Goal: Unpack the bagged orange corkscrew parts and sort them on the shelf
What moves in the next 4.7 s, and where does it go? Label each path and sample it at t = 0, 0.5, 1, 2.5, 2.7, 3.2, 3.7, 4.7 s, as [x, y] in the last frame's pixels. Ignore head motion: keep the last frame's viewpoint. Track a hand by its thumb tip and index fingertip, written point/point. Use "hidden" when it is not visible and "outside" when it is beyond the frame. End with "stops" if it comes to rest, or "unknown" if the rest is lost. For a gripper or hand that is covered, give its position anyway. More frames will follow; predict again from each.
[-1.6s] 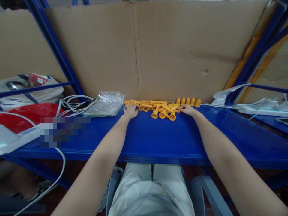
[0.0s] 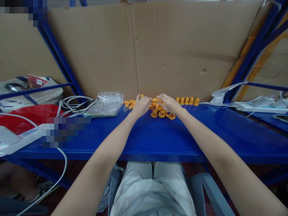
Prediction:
orange T-handle corkscrew: [145, 98] [144, 101] [145, 102] [138, 102] [139, 102] [136, 96] [135, 98] [131, 101]
orange corkscrew sheath: [157, 100] [157, 102] [157, 103] [183, 105] [181, 105] hidden hidden hidden
left hand: [150, 102]/[152, 100] [151, 104]/[151, 106] [152, 105]/[151, 107] [142, 104]/[141, 104] [143, 102]/[142, 104] [136, 98]/[139, 98] [134, 104]/[137, 101] [133, 109]/[132, 104]
right hand: [158, 103]/[153, 97] [158, 103]/[155, 101] [157, 104]/[155, 103] [180, 102]/[182, 101] [181, 105]/[180, 103] [179, 108]/[178, 106] [177, 108]/[175, 106] [178, 108]/[175, 106]

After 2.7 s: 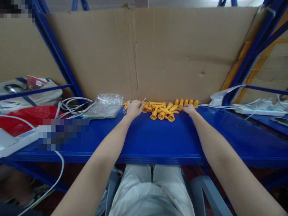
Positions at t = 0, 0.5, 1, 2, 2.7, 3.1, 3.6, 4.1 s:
orange T-handle corkscrew: [138, 104] [136, 98] [134, 100] [130, 103] stops
orange T-handle corkscrew: hidden hidden hidden [175, 109] [176, 106] [174, 106] [173, 105] [159, 105]
orange corkscrew sheath: hidden hidden hidden hidden hidden hidden [176, 99] [163, 98]
left hand: [142, 104]/[142, 106] [136, 100]/[138, 100] [133, 106]/[137, 103] [133, 111]/[132, 105] [132, 110]/[132, 103] [135, 110]/[132, 102] [145, 106]/[148, 98] [160, 109]/[158, 109]
right hand: [180, 107]/[179, 105] [179, 110]/[177, 108] [176, 110]/[174, 108] [177, 110]/[174, 108] [176, 104]/[176, 109] [172, 103]/[175, 107] [171, 97]/[175, 99] [158, 91]/[164, 96]

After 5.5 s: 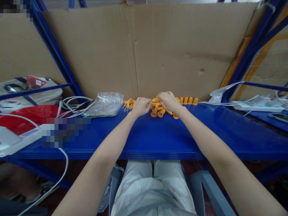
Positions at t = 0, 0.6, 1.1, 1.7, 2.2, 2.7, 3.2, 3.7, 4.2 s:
orange T-handle corkscrew: [146, 101] [147, 102] [148, 103] [138, 103] [137, 100] [135, 96] [133, 99] stops
orange corkscrew sheath: [157, 100] [157, 101] [159, 100] [187, 106] [186, 105] [182, 102] [182, 102] [182, 102] hidden
left hand: [151, 103]/[150, 105] [153, 104]/[152, 107] [155, 103]/[156, 106] [141, 104]/[142, 105] [138, 102]/[141, 100] [135, 103]/[137, 99] [132, 108]/[134, 103] [132, 110]/[134, 103] [133, 109]/[136, 104]
right hand: [160, 101]/[155, 100] [159, 101]/[155, 102] [162, 98]/[158, 99] [185, 103]/[186, 103] [185, 105]/[184, 105] [181, 107]/[180, 105] [181, 108]/[180, 105] [181, 108]/[180, 106] [176, 103]/[174, 105]

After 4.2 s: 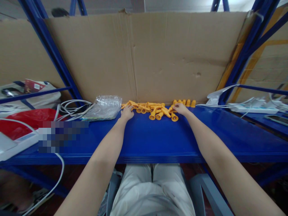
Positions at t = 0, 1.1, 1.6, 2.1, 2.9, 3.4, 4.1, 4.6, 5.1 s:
orange T-handle corkscrew: [172, 107] [149, 100] [145, 102] [145, 104] [146, 105] [148, 106] [151, 108] stops
orange corkscrew sheath: [177, 106] [155, 98] [157, 103] [157, 104] [156, 105] [158, 106] stops
left hand: [132, 112]/[135, 107] [148, 102]/[150, 100] [150, 105]/[151, 104] [150, 107]/[152, 107] [151, 108]/[151, 108] [153, 109]/[154, 109] [155, 110]/[155, 111] [155, 110]/[153, 112] [156, 111]/[156, 110]
right hand: [174, 106]/[172, 107] [155, 94]/[162, 98] [156, 101]/[159, 103] [156, 104]/[159, 104] [156, 107]/[154, 106] [157, 108]/[157, 107] [160, 107]/[159, 107] stops

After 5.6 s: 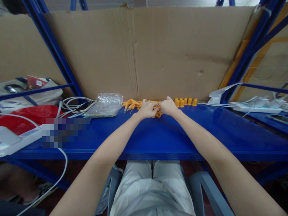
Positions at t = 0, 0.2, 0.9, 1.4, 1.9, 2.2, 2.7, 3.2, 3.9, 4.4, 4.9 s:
left hand: [156, 108]/[156, 109] [157, 109]/[156, 110] [154, 109]/[151, 111] [154, 110]/[150, 112] [157, 110]/[155, 110] [155, 108]/[153, 112] [155, 108]/[151, 110] [156, 99]/[154, 108] [157, 100]/[156, 105] [153, 99]/[153, 105] [151, 100]/[151, 104]

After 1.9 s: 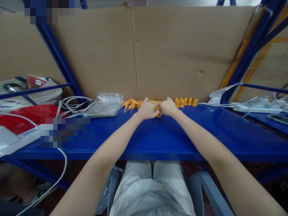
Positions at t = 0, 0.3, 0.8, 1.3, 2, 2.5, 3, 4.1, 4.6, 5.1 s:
orange T-handle corkscrew: [152, 107] [151, 106] [150, 107] [151, 108] [152, 107] [150, 107] [149, 106] [136, 100] [133, 98] [134, 101]
orange corkscrew sheath: [161, 106] [159, 106] [160, 106] [160, 105] [160, 106] [160, 106] [160, 106] hidden [190, 104] [186, 103]
left hand: [157, 109]/[156, 110] [156, 108]/[153, 111] [156, 108]/[151, 110] [156, 99]/[155, 108] [157, 100]/[156, 105] [153, 99]/[153, 105] [151, 100]/[152, 104] [137, 104]/[138, 101] [132, 102]/[137, 102] [133, 105]/[136, 103]

